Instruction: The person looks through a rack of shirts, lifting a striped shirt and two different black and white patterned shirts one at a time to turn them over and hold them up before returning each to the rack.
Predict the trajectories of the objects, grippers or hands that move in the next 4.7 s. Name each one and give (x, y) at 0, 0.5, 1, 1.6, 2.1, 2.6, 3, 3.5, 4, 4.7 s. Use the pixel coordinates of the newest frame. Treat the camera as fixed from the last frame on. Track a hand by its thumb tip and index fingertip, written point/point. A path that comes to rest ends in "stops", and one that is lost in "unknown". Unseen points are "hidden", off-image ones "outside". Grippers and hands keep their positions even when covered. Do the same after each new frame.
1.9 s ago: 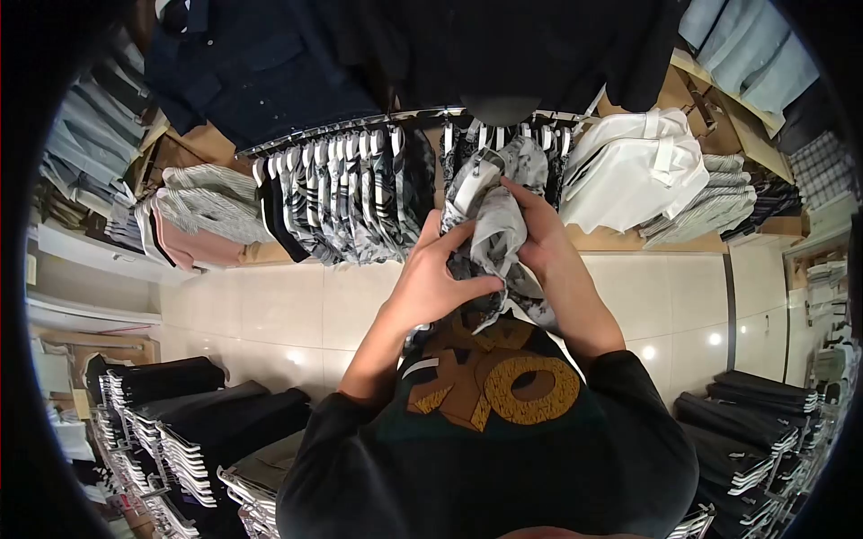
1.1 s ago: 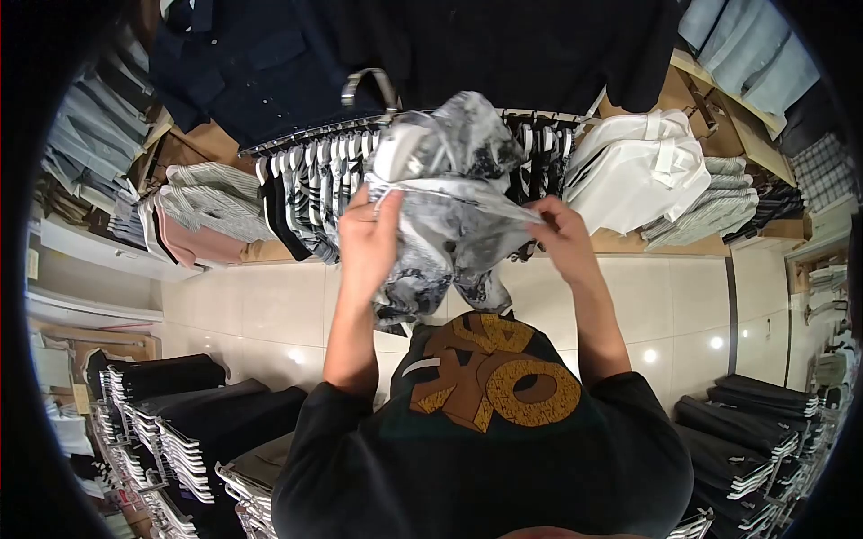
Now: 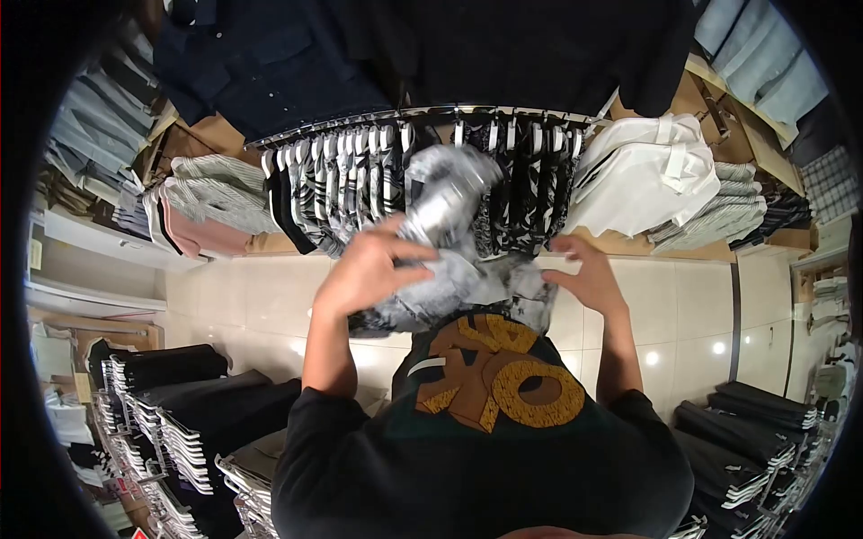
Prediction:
light gray tie-dye shirt on hanger: (452, 263) (425, 253) (410, 208) (387, 158) (397, 178) (405, 164) stops
dark gray tie-dye shirt on hanger: hidden hidden hidden (401, 145) (413, 157) (412, 161) (447, 202) (491, 184) (452, 212) (371, 197)
left hand: (421, 272)/(429, 254) (409, 233)/(412, 226) (399, 181)/(401, 180) (383, 150)/(382, 149) (397, 181)/(393, 189) (394, 180)/(386, 170) (405, 151)/(403, 126) (463, 161)/(447, 154) (386, 161)/(384, 137) (234, 159)/(228, 124)
right hand: (547, 275)/(555, 250) (468, 255)/(483, 250) (404, 206)/(418, 202) (378, 159)/(390, 155) (402, 176)/(412, 159) (407, 159)/(418, 160) (461, 175)/(476, 179) (481, 219)/(485, 199) (561, 196)/(571, 167) (511, 227)/(499, 227)

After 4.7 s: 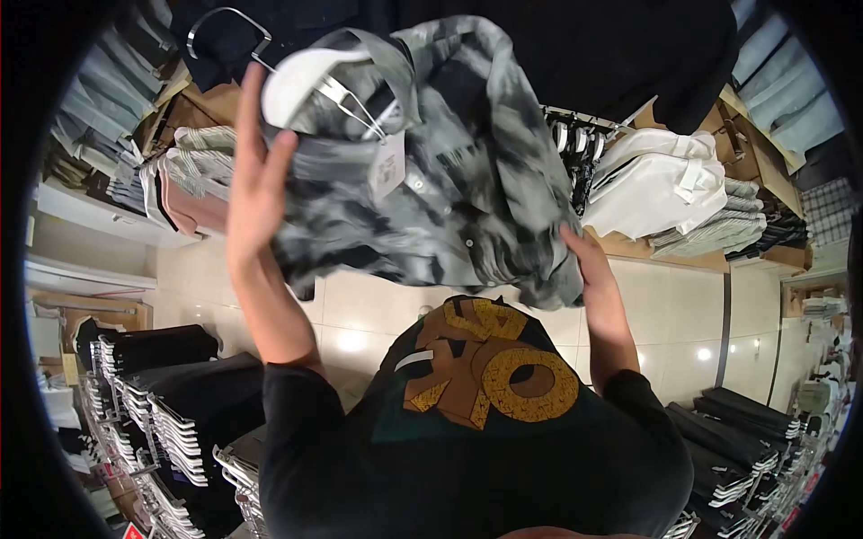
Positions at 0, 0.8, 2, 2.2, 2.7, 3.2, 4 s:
dark gray tie-dye shirt on hanger: (431, 182) (461, 202) (469, 215) (458, 209) (399, 200) (451, 214) (515, 245)
left hand: (291, 120)/(283, 79) (444, 196)/(442, 213) (451, 230)/(450, 222) (453, 214)/(444, 212) (342, 182)/(336, 195) (423, 193)/(428, 181) (473, 221)/(495, 223)
right hand: (557, 225)/(541, 224) (460, 234)/(476, 214) (472, 197)/(464, 205) (446, 247)/(447, 223) (514, 241)/(516, 239) (470, 212)/(480, 196) (567, 256)/(558, 228)

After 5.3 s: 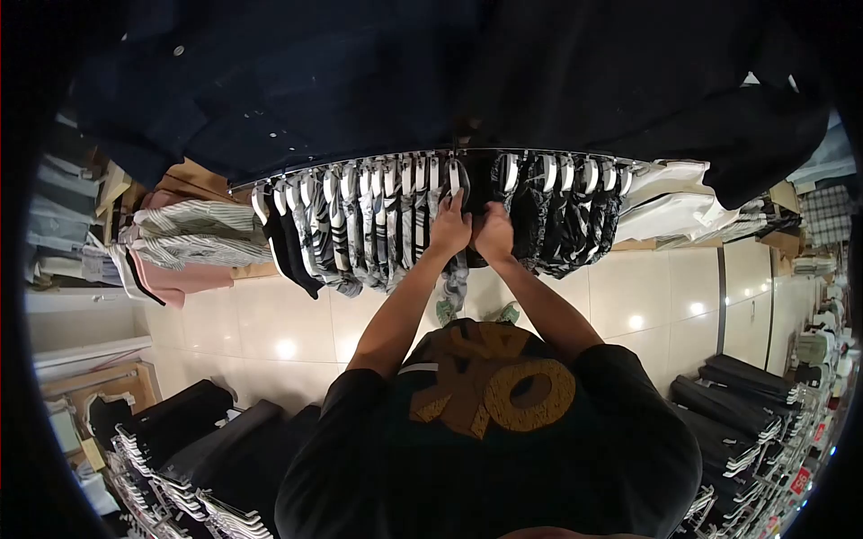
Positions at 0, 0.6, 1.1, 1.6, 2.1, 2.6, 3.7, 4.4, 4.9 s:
dark gray tie-dye shirt on hanger: (460, 216) (470, 200) (502, 226) stops
black and white swirl shirt on hanger: (510, 209) (527, 240) (640, 303) (681, 325) (691, 348) (645, 360) (649, 352) (621, 364) (604, 329)
left hand: (470, 215)/(456, 188) (491, 227)/(476, 197) (644, 253)/(631, 231) (687, 309)/(665, 291) (715, 357)/(700, 302) (609, 376)/(629, 339) (636, 358)/(634, 355) (605, 363)/(594, 332) (551, 342)/(569, 298)
right hand: (478, 219)/(488, 208) (530, 226)/(542, 223) (672, 274)/(687, 251) (688, 309)/(700, 301) (706, 306)/(720, 257) (684, 316)/(660, 312) (646, 349)/(647, 332) (662, 325)/(657, 312) (630, 334)/(627, 318)

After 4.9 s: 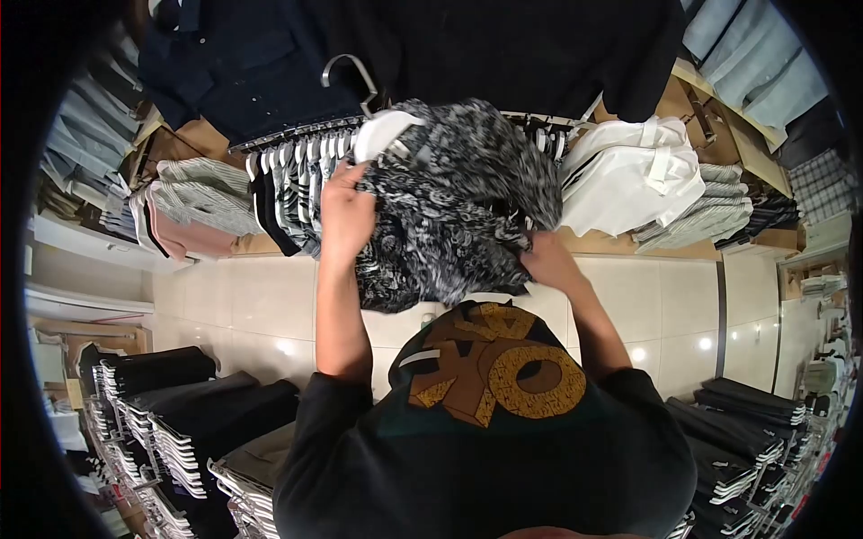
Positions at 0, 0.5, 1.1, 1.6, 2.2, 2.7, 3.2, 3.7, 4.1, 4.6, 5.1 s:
dark gray tie-dye shirt on hanger: (407, 165) (407, 165) (407, 165) (396, 157) (397, 168) (399, 181) (392, 205) (392, 184) (393, 189) (398, 186) (407, 181)
black and white swirl shirt on hanger: (445, 209) (485, 261) (486, 228) (444, 180) (440, 178) (446, 167) stops
black and white swirl shirt on hanger: hidden (470, 161) (470, 161) (470, 161) (470, 161) (470, 161) (470, 161) (469, 173) (466, 179) (473, 180) (485, 177)
left hand: (370, 198)/(385, 161) (456, 270)/(476, 262) (465, 170)/(468, 164) (412, 160)/(404, 153) (397, 148)/(390, 152) (402, 146)/(386, 138) (390, 144)/(381, 140) (393, 145)/(379, 138) (388, 162)/(381, 162) (395, 159)/(386, 172) (446, 197)/(428, 174)
right hand: (518, 252)/(516, 237) (556, 248)/(562, 224) (501, 208)/(506, 200) (446, 164)/(458, 161) (436, 185)/(449, 168) (394, 192)/(408, 163) (387, 193)/(403, 176) (462, 173)/(484, 162) (454, 182)/(472, 176) (466, 178)/(479, 177) (499, 186)/(509, 184)

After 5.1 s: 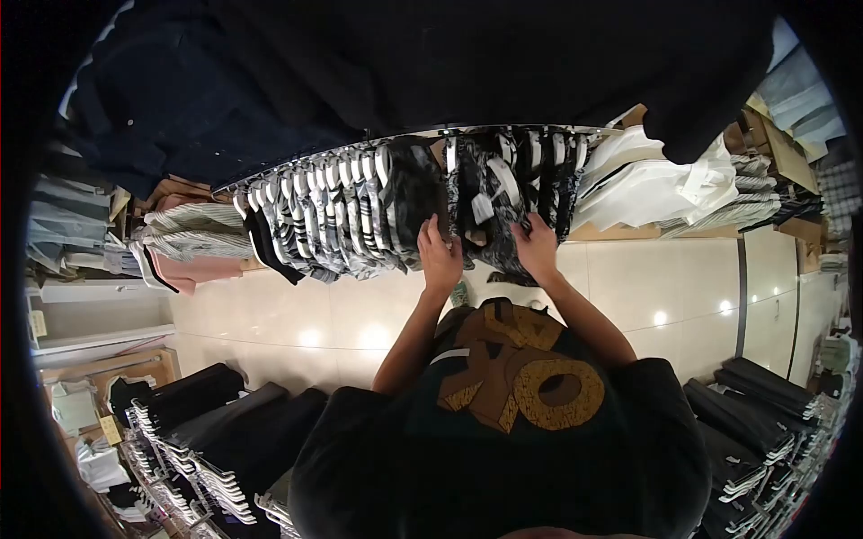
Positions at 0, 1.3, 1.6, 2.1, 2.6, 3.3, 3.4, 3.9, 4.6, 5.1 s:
black and white swirl shirt on hanger: (499, 216) (718, 448) (718, 398) (687, 394) (589, 399) (482, 454) (491, 450) (544, 431) (571, 445) (519, 334)
left hand: (455, 236)/(432, 213) (620, 331)/(599, 292) (541, 304)/(509, 224) (484, 333)/(455, 275) (555, 383)/(549, 347) (484, 380)/(474, 377) (486, 377)/(475, 375) (525, 375)/(514, 374) (532, 377)/(538, 348) (394, 331)/(405, 294)
right hand: (515, 222)/(527, 216) (704, 274)/(734, 272) (686, 281)/(700, 229) (675, 291)/(655, 280) (602, 280)/(586, 268) (504, 370)/(500, 361) (515, 366)/(509, 361) (556, 362)/(553, 341) (560, 382)/(548, 376) (602, 322)/(600, 303)

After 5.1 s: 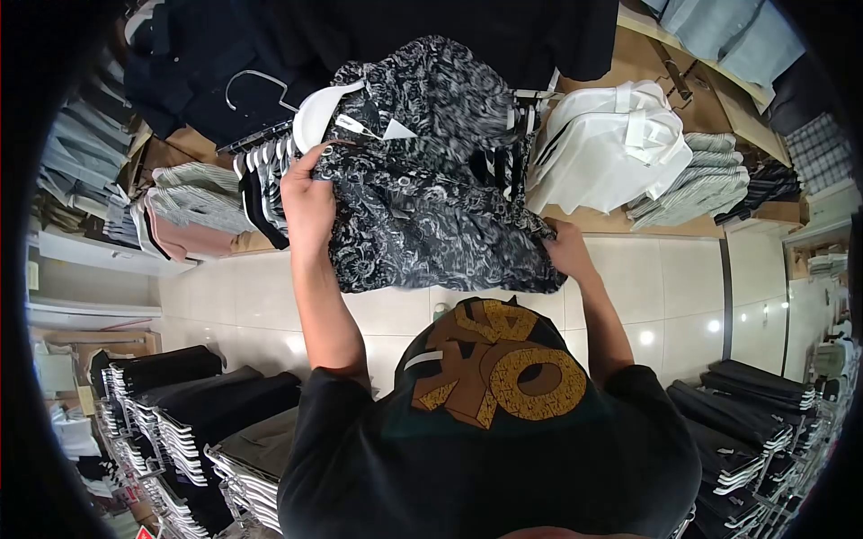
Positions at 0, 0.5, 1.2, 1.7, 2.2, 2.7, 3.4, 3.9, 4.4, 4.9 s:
black and white swirl shirt on hanger: (417, 151) (417, 151) (417, 151) (413, 133) (403, 148) (403, 148) (403, 148) (403, 148) hidden hidden
black and white swirl shirt on hanger: (431, 189) (500, 258) (480, 209) (442, 164) (435, 162) (441, 145) (440, 129) (440, 129) hidden hidden
black shirt with white brushstrokes on hanger: hidden (469, 152) (469, 152) (469, 152) (467, 173) (478, 168) (538, 186) (563, 157) (501, 172) (431, 147)
left hand: (331, 178)/(342, 144) (469, 272)/(493, 272) (462, 158)/(465, 157) (426, 136)/(408, 126) (409, 149)/(401, 152) (447, 146)/(430, 136) (493, 128)/(490, 111) (565, 122)/(536, 121) (471, 101)/(463, 85) (266, 94)/(263, 80)
right hand: (542, 239)/(539, 222) (571, 239)/(574, 206) (477, 189)/(482, 177) (444, 145)/(459, 141) (457, 147)/(474, 136) (471, 145)/(481, 145) (564, 145)/(574, 149) (562, 199)/(569, 184) (629, 141)/(667, 122) (551, 239)/(545, 219)

